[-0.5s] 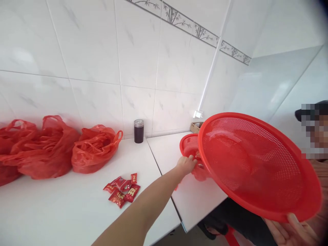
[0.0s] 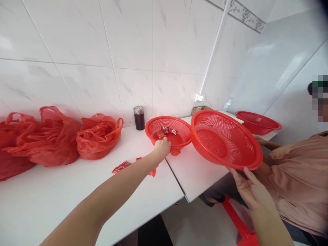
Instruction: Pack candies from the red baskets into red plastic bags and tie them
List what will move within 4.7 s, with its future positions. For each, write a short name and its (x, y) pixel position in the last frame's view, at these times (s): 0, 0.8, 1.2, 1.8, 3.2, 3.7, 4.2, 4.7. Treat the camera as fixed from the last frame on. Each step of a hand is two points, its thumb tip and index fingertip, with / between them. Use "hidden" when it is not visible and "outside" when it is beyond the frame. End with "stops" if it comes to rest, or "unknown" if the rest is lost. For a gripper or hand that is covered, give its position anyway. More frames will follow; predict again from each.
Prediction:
large red plastic basket: (224, 140) (203, 140) stops
red plastic basket with sticker: (169, 133) (159, 130) stops
red plastic bag: (167, 153) (131, 204) outside (91, 242) (104, 245) outside (96, 229) (76, 236)
bunch of red and white candy packets: (167, 131) (152, 131) stops
left hand: (171, 149)/(169, 144) (119, 175)/(133, 178) (72, 213)/(94, 207) outside/(53, 236) outside unknown
right hand: (242, 168)/(242, 164) (167, 190)/(164, 185) (105, 217)/(106, 217) (139, 174)/(143, 177) (128, 235)/outside (139, 226)/(122, 234) (108, 207)/(104, 202) (122, 219)/(110, 224)

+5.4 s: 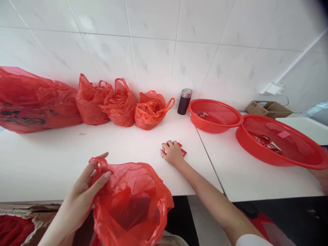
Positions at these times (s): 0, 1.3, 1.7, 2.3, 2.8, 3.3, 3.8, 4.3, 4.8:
red plastic bag: (132, 204) (145, 174) (144, 174) (144, 175) (140, 160) (137, 165) (141, 164) (137, 160) (140, 174)
bunch of red-wrapped candies: (177, 150) (145, 167) (145, 167) (140, 166) hidden hidden hidden hidden hidden
left hand: (114, 170)/(109, 153) (124, 169)/(126, 157) (122, 167)/(123, 166) (106, 170)/(103, 156) (106, 127)/(103, 132) (102, 105)/(114, 111) (145, 117)/(147, 133) (142, 144)/(145, 148) (137, 147)/(145, 145)
right hand: (162, 150)/(161, 146) (169, 153)/(169, 153) (167, 133)/(164, 136) (175, 158)/(174, 156) (179, 117)/(178, 116) (184, 121)/(190, 115) (134, 122)/(135, 115) (148, 123)/(142, 126) (161, 134)/(161, 143)

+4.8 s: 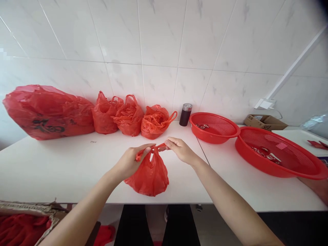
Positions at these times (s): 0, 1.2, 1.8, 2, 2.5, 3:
red plastic bag: (149, 174) (152, 166) (153, 169) stops
left hand: (147, 150)/(153, 150) (137, 159)/(139, 163) (139, 162)/(140, 168) (136, 165)/(139, 166) (136, 167)/(138, 167) (154, 160)/(153, 153)
right hand: (166, 141)/(166, 148) (163, 150)/(163, 152) (167, 157)/(165, 160) (168, 160)/(165, 161) (169, 157)/(170, 157) (217, 134)/(218, 131)

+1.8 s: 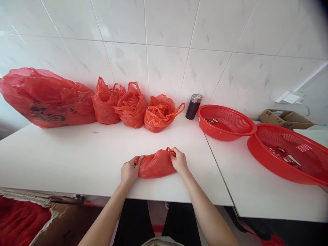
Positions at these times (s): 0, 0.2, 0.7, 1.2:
left hand: (141, 157)/(142, 162) (138, 160)/(141, 160) (138, 161)/(140, 161) (156, 156)/(156, 148)
right hand: (171, 154)/(169, 156) (172, 156)/(169, 157) (173, 153)/(174, 153) (229, 131)/(230, 128)

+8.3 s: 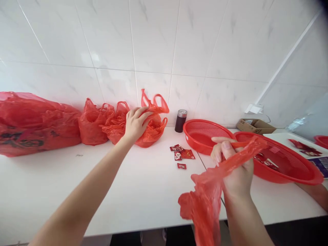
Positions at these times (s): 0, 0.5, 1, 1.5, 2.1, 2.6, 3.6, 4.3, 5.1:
large red plastic basket: (279, 159) (279, 159) (279, 159) (279, 159) (279, 159) (279, 159) (279, 159) (279, 159) (248, 191)
red plastic bag: (152, 111) (141, 123) stops
red plastic bag: (209, 193) (197, 185) (158, 173) (164, 224) (149, 205) (158, 220) (135, 206) (157, 179) (151, 180)
bunch of red and white candy packets: (181, 154) (181, 154) (181, 154) (181, 154) (181, 153) (178, 158) (172, 147) (148, 178) (153, 177)
left hand: (147, 122)/(151, 117) (190, 168)/(190, 165) (134, 166)/(134, 163) (140, 188)/(153, 175) (122, 207)/(129, 186) (126, 212)/(131, 190) (106, 202)/(108, 183) (131, 188)/(132, 165) (118, 200)/(121, 204)
right hand: (222, 143)/(213, 141) (205, 136)/(198, 132) (197, 181)/(191, 170) (164, 203)/(151, 198) (180, 164)/(178, 145) (173, 163)/(173, 154) (172, 135)/(171, 131) (145, 183)/(144, 174) (223, 208)/(215, 188)

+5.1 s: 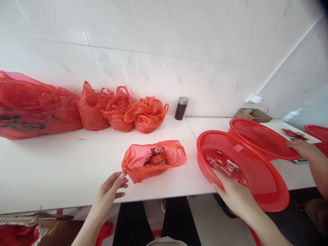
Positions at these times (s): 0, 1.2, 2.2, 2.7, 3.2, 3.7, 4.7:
large red plastic basket: (240, 169) (214, 139) stops
red plastic bag: (154, 160) (161, 152) (150, 170) (153, 161) (145, 182) (148, 168) (149, 162)
left hand: (125, 175)/(127, 179) (113, 118)/(118, 123) (155, 133)/(153, 150) (142, 147)/(151, 147) (139, 163)/(148, 149) (130, 164)/(136, 163) (137, 157)/(138, 158)
right hand: (217, 182)/(211, 167) (196, 113)/(195, 117) (166, 147)/(166, 148) (156, 140)/(149, 133) (163, 148)/(160, 150) (172, 143)/(168, 147) (163, 147)/(163, 150)

